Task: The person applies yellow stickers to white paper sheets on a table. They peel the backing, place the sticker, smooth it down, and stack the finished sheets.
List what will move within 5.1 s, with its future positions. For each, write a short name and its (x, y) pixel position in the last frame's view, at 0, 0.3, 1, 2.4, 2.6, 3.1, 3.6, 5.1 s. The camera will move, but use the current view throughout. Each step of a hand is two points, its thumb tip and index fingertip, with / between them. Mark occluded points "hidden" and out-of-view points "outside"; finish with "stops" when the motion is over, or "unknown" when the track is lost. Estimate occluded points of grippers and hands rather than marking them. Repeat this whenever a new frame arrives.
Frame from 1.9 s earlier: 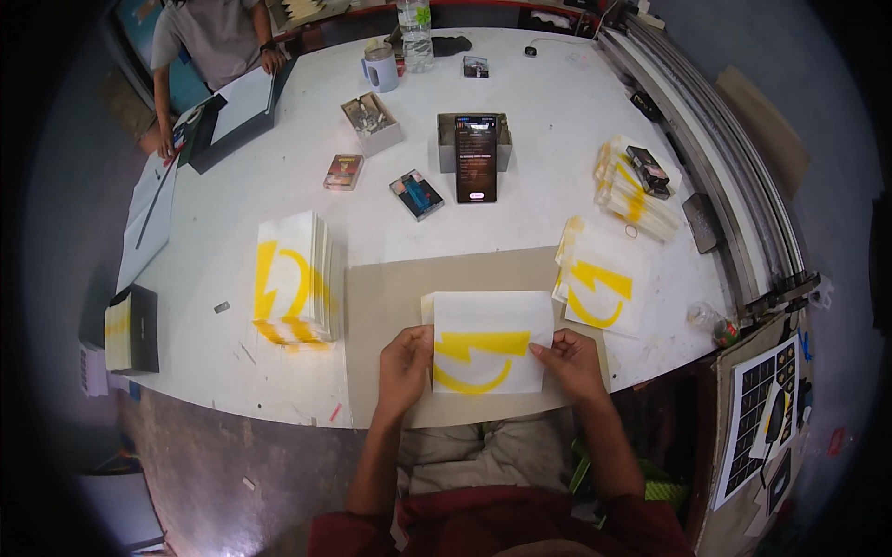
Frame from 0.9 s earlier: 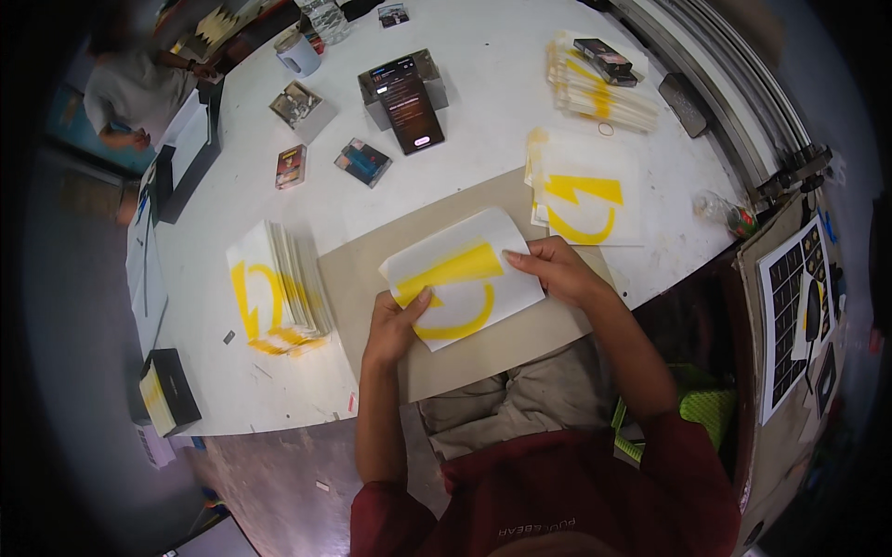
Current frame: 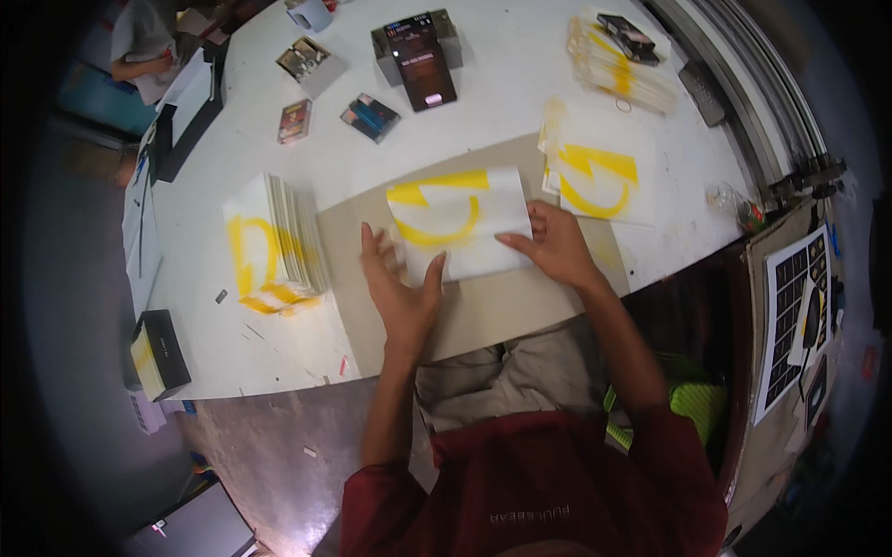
white paper bag with yellow logo: (460, 226) (454, 223) (457, 233) (473, 264) (471, 249) (469, 244) (468, 242) hidden
translucent yellowish plastic scraper: (606, 251) (606, 251) (606, 251) (606, 251) (606, 251) (606, 251) (606, 251) (528, 279)
left hand: (435, 259)/(385, 222) (480, 280)/(476, 250) (496, 312)/(475, 263) (492, 306)/(483, 279) (491, 298)/(480, 256) (470, 304)/(450, 215) (461, 310)/(436, 202) unknown
right hand: (502, 235)/(508, 218) (515, 231)/(526, 207) (505, 298)/(507, 269) (539, 243)/(550, 197) (513, 203)/(527, 165) (499, 292)/(487, 211) (481, 237)/(480, 191) (535, 305)/(538, 285)

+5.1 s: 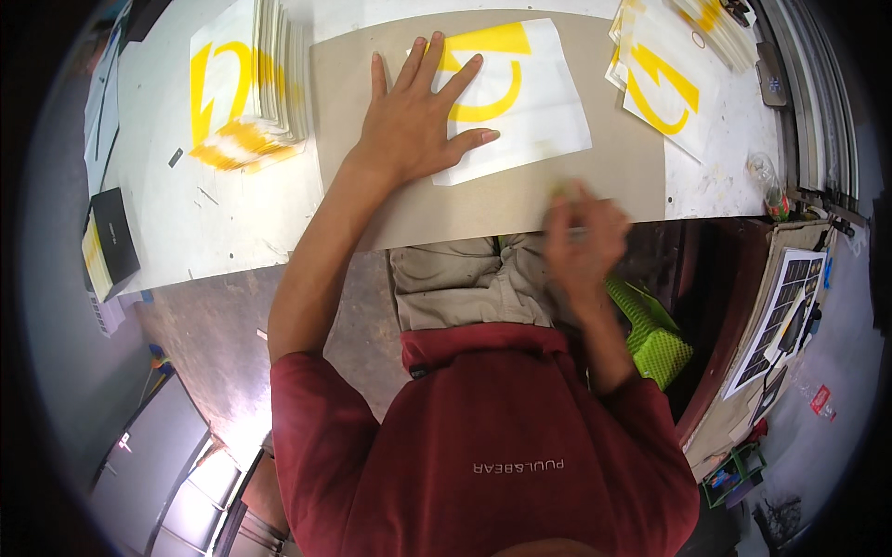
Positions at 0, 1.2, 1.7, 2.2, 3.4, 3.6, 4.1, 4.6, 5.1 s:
white paper bag with yellow logo: hidden (508, 120) (504, 118) (513, 131) (507, 125) (507, 133) (512, 134) (511, 155) (511, 152)
translucent yellowish plastic scraper: (560, 170) (601, 104) (652, 156) hidden (666, 171) stops
right hand: (562, 202)/(573, 181) (575, 83)/(589, 60) (636, 167)/(647, 154) (467, 55)/(467, 51) (547, 187)/(540, 145) (545, 177)/(540, 138) (551, 175)/(540, 148) (535, 227)/(537, 188) (532, 227)/(537, 184)

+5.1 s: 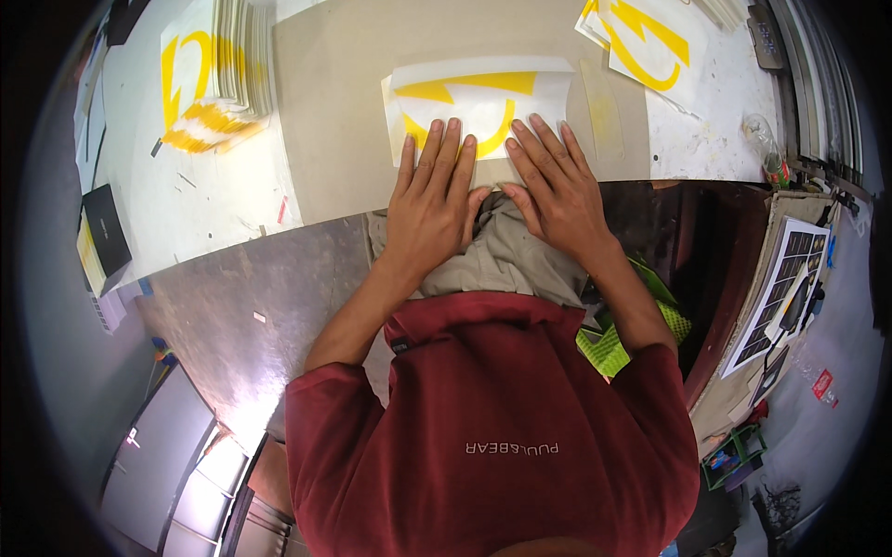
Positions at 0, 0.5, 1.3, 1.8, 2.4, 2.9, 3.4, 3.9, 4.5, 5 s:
white paper bag with yellow logo: (479, 111) (481, 113) (495, 94) (491, 88) (498, 77) (477, 75) (490, 47) (488, 47) (484, 64) (480, 61)
left hand: (481, 188)/(473, 137) (485, 192)/(471, 142) (527, 169)/(487, 122) (524, 160)/(482, 114) (531, 152)/(489, 104) (514, 162)/(474, 103) (521, 121)/(479, 73) (519, 125)/(478, 75) (514, 145)/(474, 93) (478, 153)/(442, 100)
right hand: (507, 189)/(508, 143) (507, 189)/(510, 145) (543, 152)/(532, 118) (539, 143)/(529, 110) (540, 137)/(532, 105) (529, 149)/(522, 107) (528, 94)/(532, 70) (528, 99)/(529, 74) (534, 122)/(535, 96) (504, 133)/(507, 97)

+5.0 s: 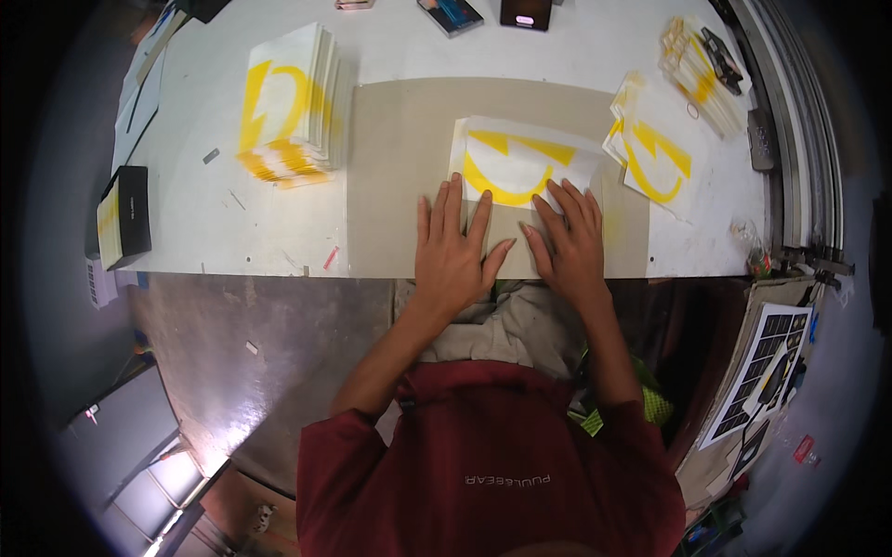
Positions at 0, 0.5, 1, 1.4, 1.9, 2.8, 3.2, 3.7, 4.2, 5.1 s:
white paper bag with yellow logo: (521, 164) (519, 169) (521, 169) (520, 169) (520, 168) (520, 171) (512, 176) (509, 176) (507, 185) (513, 191)
translucent yellowish plastic scraper: (615, 217) (615, 217) (615, 217) (615, 217) (615, 217) (614, 211) (613, 208) (571, 204) hidden hidden
left hand: (507, 243)/(486, 193) (495, 247)/(475, 198) (493, 247)/(475, 197) (491, 247)/(475, 197) (498, 248)/(474, 201) (468, 214)/(465, 183) (509, 215)/(512, 192) (508, 220)/(513, 196) (506, 228)/(529, 209) (525, 228)/(501, 172)
right hand: (530, 229)/(538, 199) (529, 233)/(538, 204) (530, 233)/(538, 205) (528, 232)/(537, 204) (529, 234)/(537, 205) (553, 227)/(567, 197) (606, 226)/(629, 222) (570, 230)/(580, 213) (528, 176)/(519, 152) (538, 184)/(534, 175)

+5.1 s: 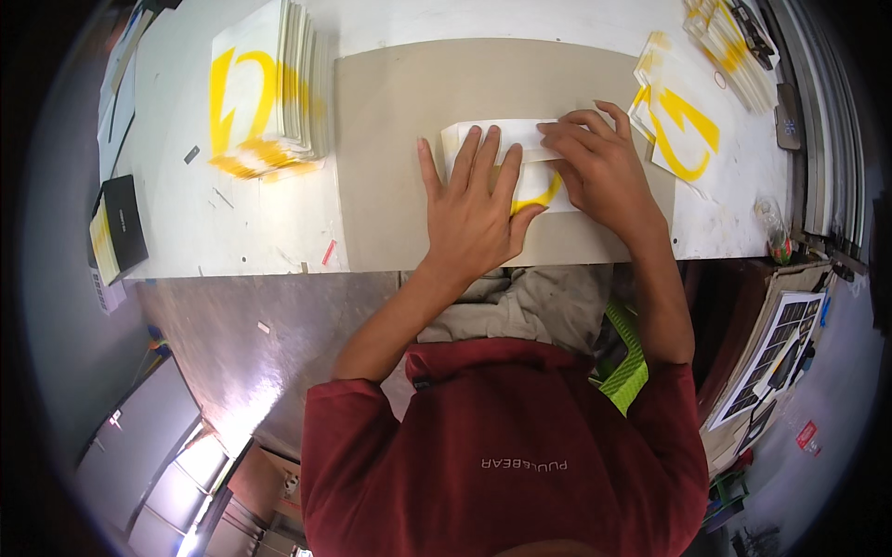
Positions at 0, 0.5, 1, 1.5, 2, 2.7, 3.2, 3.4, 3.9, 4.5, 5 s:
white paper bag with yellow logo: (527, 166) (527, 165) (526, 165) (527, 159) (527, 155) (540, 156) (524, 142) (525, 141) (526, 134) (526, 134) (520, 168)
translucent yellowish plastic scraper: hidden hidden (631, 193) (628, 189) (538, 151) (464, 238) (525, 252) (576, 228) (622, 199) (623, 209) (649, 203)
left hand: (541, 206)/(513, 144) (541, 211)/(517, 146) (540, 206)/(489, 120) (537, 203)/(484, 128) (538, 201)/(485, 129) (557, 124)/(553, 119) (516, 173)/(524, 129) (522, 180)/(529, 130) (530, 205)/(542, 138) (526, 189)/(538, 139) (521, 256)/(513, 227)
right hand: (555, 157)/(550, 147) (536, 122)/(545, 121) (520, 146)/(520, 112) (626, 215)/(649, 211) (541, 163)/(548, 142) (492, 259)/(480, 249) (553, 271)/(544, 259) (578, 231)/(569, 219) (618, 192)/(618, 172) (618, 228)/(628, 207) (559, 212)/(559, 201)

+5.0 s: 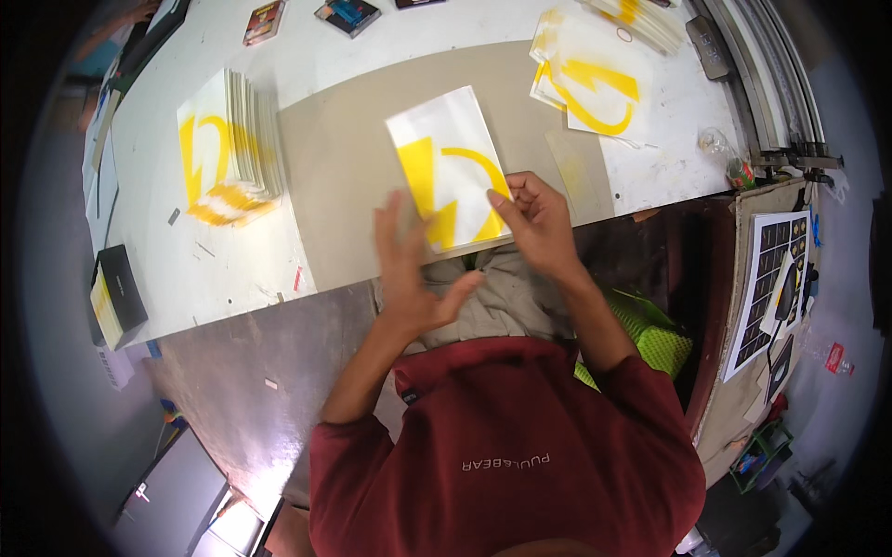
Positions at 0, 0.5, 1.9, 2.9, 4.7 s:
white paper bag with yellow logo: (449, 170) (207, 125) (202, 134) stops
white paper bag with yellow logo: (605, 88) (601, 83) (436, 225) (463, 186) (430, 159)
left hand: (458, 243)/(438, 215) (178, 155)/(149, 147) (360, 225)/(393, 211) (401, 206)/(396, 179) (444, 225)/(452, 191)
right hand: (488, 198)/(488, 188) (607, 134)/(606, 117) (501, 196)/(502, 185) (520, 152)/(497, 149) (485, 188)/(505, 184)

